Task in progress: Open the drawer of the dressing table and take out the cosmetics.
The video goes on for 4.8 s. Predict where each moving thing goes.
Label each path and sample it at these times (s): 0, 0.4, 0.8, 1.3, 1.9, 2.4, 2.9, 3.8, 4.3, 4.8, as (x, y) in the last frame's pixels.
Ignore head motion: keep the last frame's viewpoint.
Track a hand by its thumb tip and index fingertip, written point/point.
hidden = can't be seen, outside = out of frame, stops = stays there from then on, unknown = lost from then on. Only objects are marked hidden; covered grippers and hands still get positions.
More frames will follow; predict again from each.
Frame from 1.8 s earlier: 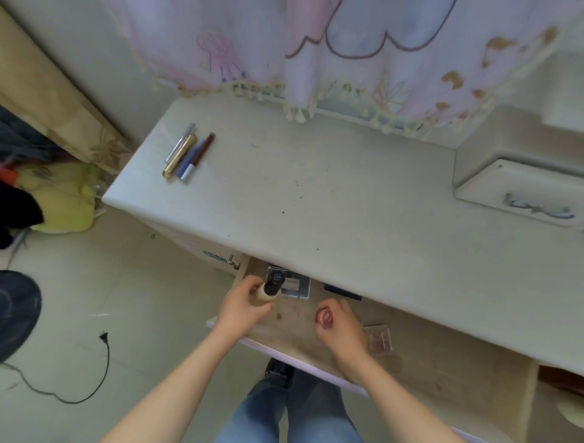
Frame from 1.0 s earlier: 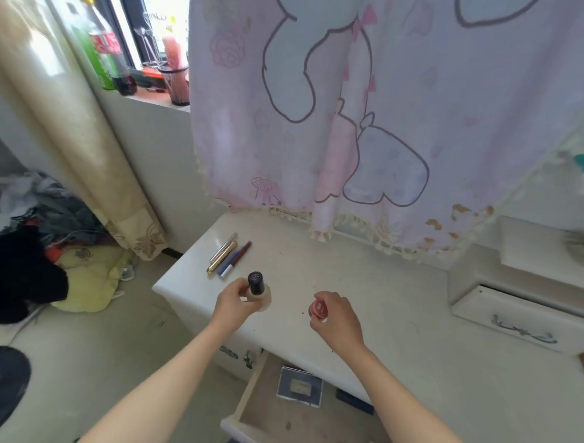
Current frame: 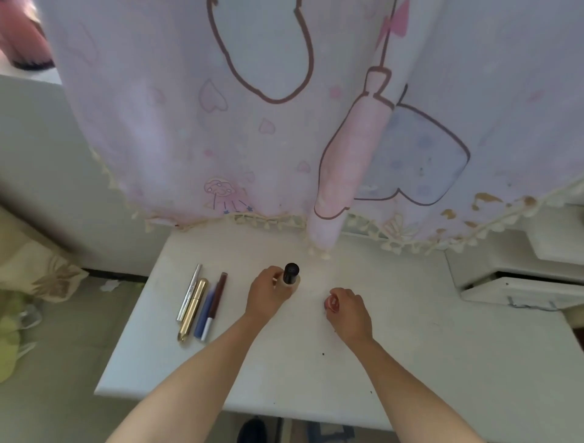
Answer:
pink lip balm tube: hidden hidden outside outside outside outside outside outside (315, 429) (261, 339)
clear square eyeshadow compact: outside outside outside outside outside outside outside (511, 433) (419, 414) (380, 335)
left hand: (298, 281)/(287, 281) (279, 306)/(270, 287) (311, 333)/(306, 320) outside outside outside outside outside (315, 436)/outside (260, 338)/(256, 359)
right hand: (333, 307)/(331, 294) (333, 312)/(338, 287) (396, 361)/(403, 333) outside outside outside outside/(430, 441) outside/(515, 413) (439, 442)/(414, 392) (388, 355)/(378, 319)

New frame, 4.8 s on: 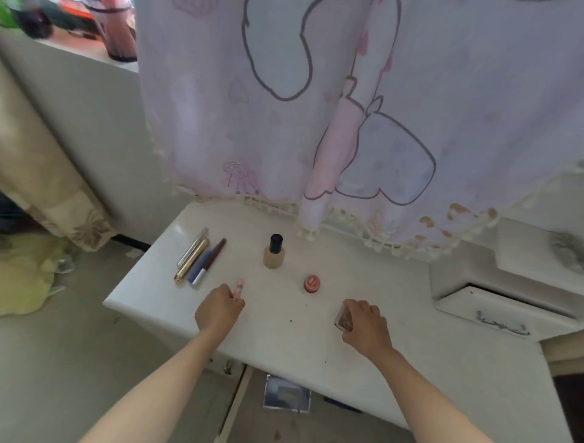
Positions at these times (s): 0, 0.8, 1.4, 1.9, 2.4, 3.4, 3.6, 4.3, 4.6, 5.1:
pink lip balm tube: (238, 290) (224, 266) (221, 277) stops
clear square eyeshadow compact: (345, 318) (341, 305) (347, 307) stops
blue-grey rectangular makeup palette: (287, 395) (287, 395) (287, 395) (287, 395) (293, 397) (271, 413) (254, 399) (182, 301) (182, 288) (271, 306)
dark navy lipstick case: (341, 404) (341, 404) (341, 404) (341, 404) (340, 405) (338, 436) (339, 410) (256, 294) (238, 280) (230, 278)
left hand: (238, 290)/(231, 304) (220, 269)/(212, 273) (285, 382)/(278, 387) outside/(273, 432) (281, 433)/(288, 384) outside/(255, 408) outside/(236, 403) (159, 339)/(159, 302) (162, 324)/(162, 283) (248, 341)/(259, 298)
right hand: (346, 333)/(344, 303) (335, 311)/(342, 288) (369, 432)/(365, 407) outside/(368, 440) (346, 421)/(351, 407) outside (349, 430)/(347, 422) (254, 305)/(260, 311) (231, 287)/(239, 295) (338, 345)/(342, 341)

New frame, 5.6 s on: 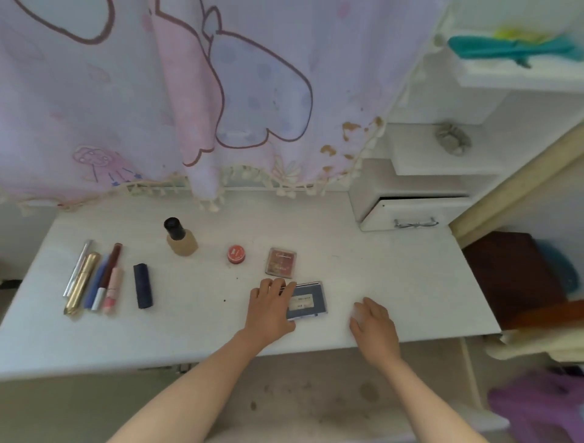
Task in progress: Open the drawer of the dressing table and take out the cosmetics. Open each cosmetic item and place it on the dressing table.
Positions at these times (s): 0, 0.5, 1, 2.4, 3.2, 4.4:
wide wooden drawer with lilac front: (338, 388) (338, 388) (340, 388) (341, 360) (340, 353) hidden
left hand: (293, 316)/(293, 277) (291, 364)/(271, 331) outside/(271, 429) (273, 403)/(256, 344) (279, 375)/(259, 335) outside
right hand: (354, 314)/(357, 297) (356, 342)/(359, 319) outside/(365, 426) (364, 387)/(379, 330) (362, 377)/(381, 333) (66, 268)/(86, 236)

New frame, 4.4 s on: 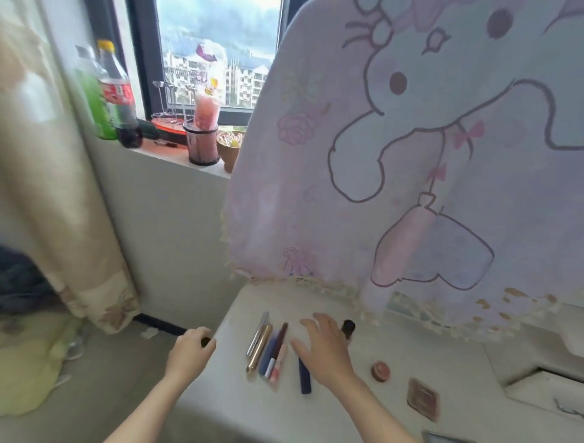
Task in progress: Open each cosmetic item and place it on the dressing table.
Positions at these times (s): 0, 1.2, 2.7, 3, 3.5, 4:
slim silver mascara: (257, 334) (254, 302) (224, 309) (222, 312) (218, 323) (228, 331)
left hand: (213, 338)/(212, 334) (243, 314)/(242, 316) (203, 322)/(202, 327) (199, 326)/(198, 332) (201, 336)/(201, 339) (218, 348)/(220, 363)
right hand: (293, 335)/(300, 313) (281, 289)/(283, 284) (240, 290)/(245, 296) (245, 301)/(240, 291) (237, 305)/(230, 292) (273, 309)/(275, 315)

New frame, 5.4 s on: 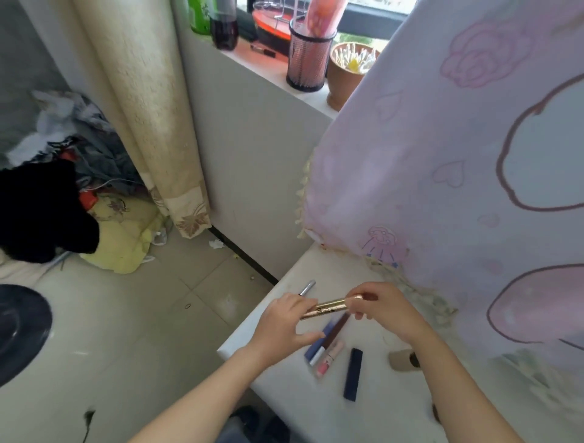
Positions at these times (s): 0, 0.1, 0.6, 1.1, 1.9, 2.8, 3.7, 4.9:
gold mascara tube: (330, 306) (330, 309) (322, 334) (315, 359) (346, 361) (314, 331) (309, 319) (302, 346)
blue-violet cosmetic pen: (319, 340) (319, 340) (319, 340) (319, 340) (319, 340) (319, 340) (319, 340) (336, 312)
left hand: (322, 330)/(316, 304) (324, 321)/(321, 312) (309, 341)/(307, 324) (305, 356)/(298, 339) (325, 351)/(310, 345) (299, 333)/(295, 326) (288, 353)/(284, 347) (314, 319)/(314, 314)
right hand: (345, 303)/(343, 306) (347, 297)/(347, 304) (340, 302)/(345, 322) (334, 331)/(333, 340) (367, 345)/(366, 338) (341, 315)/(332, 299) (342, 307)/(345, 318) (354, 286)/(360, 304)

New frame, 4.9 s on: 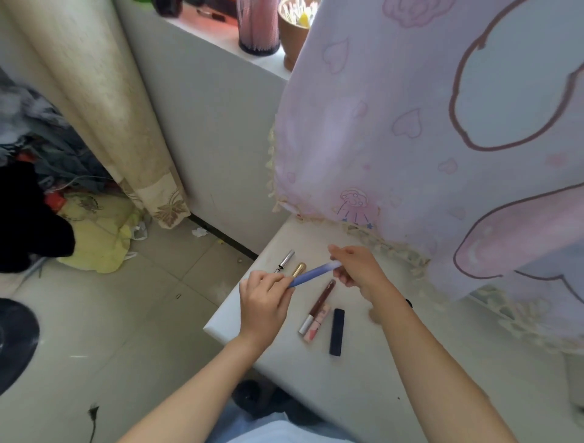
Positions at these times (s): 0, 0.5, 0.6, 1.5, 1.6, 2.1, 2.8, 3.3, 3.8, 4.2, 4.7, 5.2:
blue-violet cosmetic pen: (312, 273) (308, 262) (307, 262) (294, 278) (303, 285) (292, 303) (290, 304) (280, 300) (281, 311) (282, 316) (294, 294) (302, 293)
blue-violet pen cap: hidden hidden hidden hidden hidden hidden hidden (333, 289) (316, 296) (313, 304) (311, 278) (311, 278)
left hand: (291, 282)/(292, 278) (288, 271)/(287, 265) (286, 270)/(286, 262) (303, 276)/(305, 290) (304, 294)/(295, 293) (297, 304)/(298, 300) (295, 307)/(297, 298) (292, 301)/(294, 290) (287, 308)/(284, 304) (288, 312)/(283, 312) (296, 289)/(286, 295) (302, 290)/(290, 294)
right hand: (328, 247)/(335, 263) (337, 252)/(334, 254) (337, 256)/(335, 248) (333, 277)/(333, 283) (329, 274)/(334, 277) (321, 293)/(319, 284) (326, 299)/(318, 296) (336, 289)/(328, 282) (318, 293)/(311, 279) (318, 302)/(312, 288) (339, 302)/(331, 305) (339, 309)/(332, 316)

